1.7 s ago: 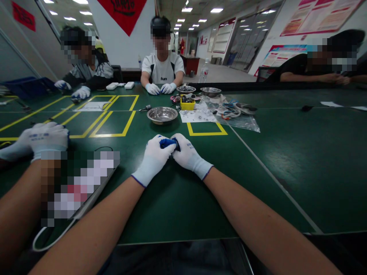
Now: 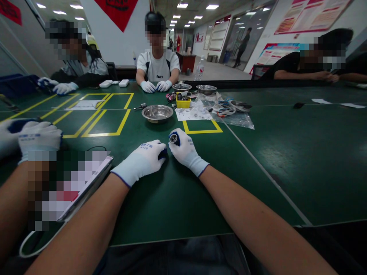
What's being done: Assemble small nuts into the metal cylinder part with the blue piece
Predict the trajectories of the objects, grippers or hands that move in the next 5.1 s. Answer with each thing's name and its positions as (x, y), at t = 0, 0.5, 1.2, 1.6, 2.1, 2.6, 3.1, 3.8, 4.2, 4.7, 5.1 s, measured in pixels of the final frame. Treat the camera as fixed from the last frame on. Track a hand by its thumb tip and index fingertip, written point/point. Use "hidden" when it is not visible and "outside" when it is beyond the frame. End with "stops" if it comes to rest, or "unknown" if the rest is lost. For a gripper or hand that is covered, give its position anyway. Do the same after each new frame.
left hand: (165, 158)/(166, 156) (163, 151)/(167, 152) (164, 141)/(164, 135) (165, 140)/(165, 136) (166, 139)/(167, 137) (166, 139)/(165, 137) (168, 138)/(164, 136) (172, 141)/(170, 138) (173, 143)/(172, 142) stops
right hand: (171, 142)/(171, 139) (171, 143)/(171, 140) (162, 145)/(165, 141) (162, 143)/(164, 141) (164, 140)/(168, 141) (164, 138)/(169, 140) (165, 137)/(169, 138) (167, 142)/(171, 142) (165, 145)/(169, 143) stops

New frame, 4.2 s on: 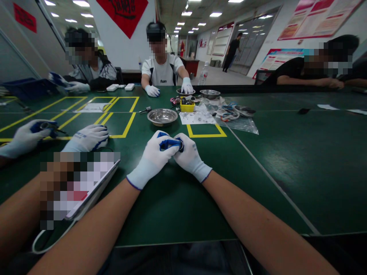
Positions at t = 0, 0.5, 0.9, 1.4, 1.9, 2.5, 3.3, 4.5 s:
black and metal cylinder part: (180, 145) (177, 148) (177, 148) (175, 147) (175, 148) (177, 145) (174, 141) (146, 138)
left hand: (178, 147)/(176, 145) (176, 147)/(174, 148) (176, 148)/(174, 147) (176, 148)/(170, 144) (176, 148)/(170, 145) (175, 145)/(172, 142) (179, 147)/(176, 135) (151, 142)/(144, 136)
right hand: (170, 148)/(174, 146) (168, 151)/(171, 147) (168, 150)/(171, 147) (170, 151)/(170, 147) (170, 152)/(169, 148) (173, 149)/(173, 144) (172, 147)/(178, 122) (172, 144)/(170, 137)

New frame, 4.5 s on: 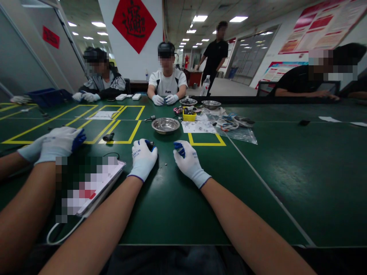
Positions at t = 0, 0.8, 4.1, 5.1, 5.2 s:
black and metal cylinder part: (150, 144) (150, 135) (140, 120) stops
left hand: (154, 149)/(148, 143) (161, 144)/(152, 140) (130, 157)/(130, 156) (120, 156)/(128, 156) (126, 156)/(133, 154)
right hand: (174, 150)/(173, 144) (174, 150)/(171, 147) (170, 153)/(168, 153) stops

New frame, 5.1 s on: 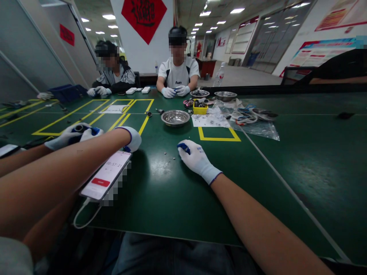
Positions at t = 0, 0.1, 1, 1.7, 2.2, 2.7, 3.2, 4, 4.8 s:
black and metal cylinder part: hidden hidden (120, 130) (120, 130) (139, 129) (163, 128) (192, 127) (191, 139) (188, 143)
shallow steel bowl: (175, 118) (175, 118) (178, 117) (193, 117) stops
left hand: (130, 149)/(138, 149) (136, 149)/(142, 147) (173, 132)/(172, 127) (181, 134)/(182, 115) (138, 129)/(129, 122) unknown
right hand: (178, 148)/(177, 148) (178, 148)/(177, 148) (178, 149)/(176, 150) (179, 150)/(176, 149) (178, 150)/(176, 150) (179, 150)/(176, 149) (186, 142)/(194, 129) (188, 142)/(189, 138) (184, 147)/(185, 145)

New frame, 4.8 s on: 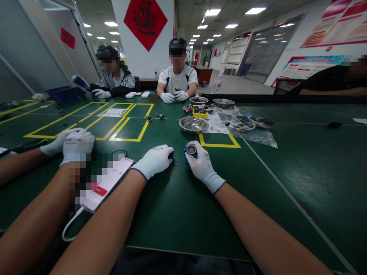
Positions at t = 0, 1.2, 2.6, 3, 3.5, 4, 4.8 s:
black and metal cylinder part: (192, 150) (194, 152) (189, 152) (195, 147) (197, 144) (190, 143) (193, 141)
left hand: (172, 160)/(172, 158) (188, 152)/(187, 152) (186, 150)/(183, 148) (179, 146)/(178, 139) (180, 145)/(180, 143) (175, 143)/(174, 152) (161, 140)/(152, 134)
right hand: (186, 153)/(186, 151) (184, 155)/(184, 152) (186, 155)/(184, 148) (189, 146)/(190, 144) (190, 145)/(191, 145) (184, 148)/(187, 152) (188, 150)/(190, 150)

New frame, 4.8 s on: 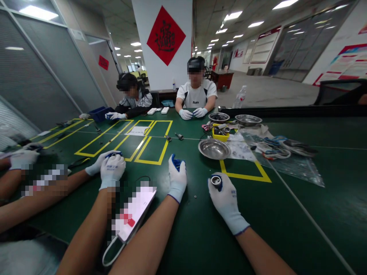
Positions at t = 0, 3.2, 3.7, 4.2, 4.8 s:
black and metal cylinder part: (216, 182) (205, 183) stops
left hand: (181, 162)/(173, 155) (125, 156)/(126, 153) unknown
right hand: (209, 180)/(211, 179) (199, 181)/(198, 181) (200, 181)/(199, 180) (198, 181)/(197, 183) (197, 182)/(196, 183)

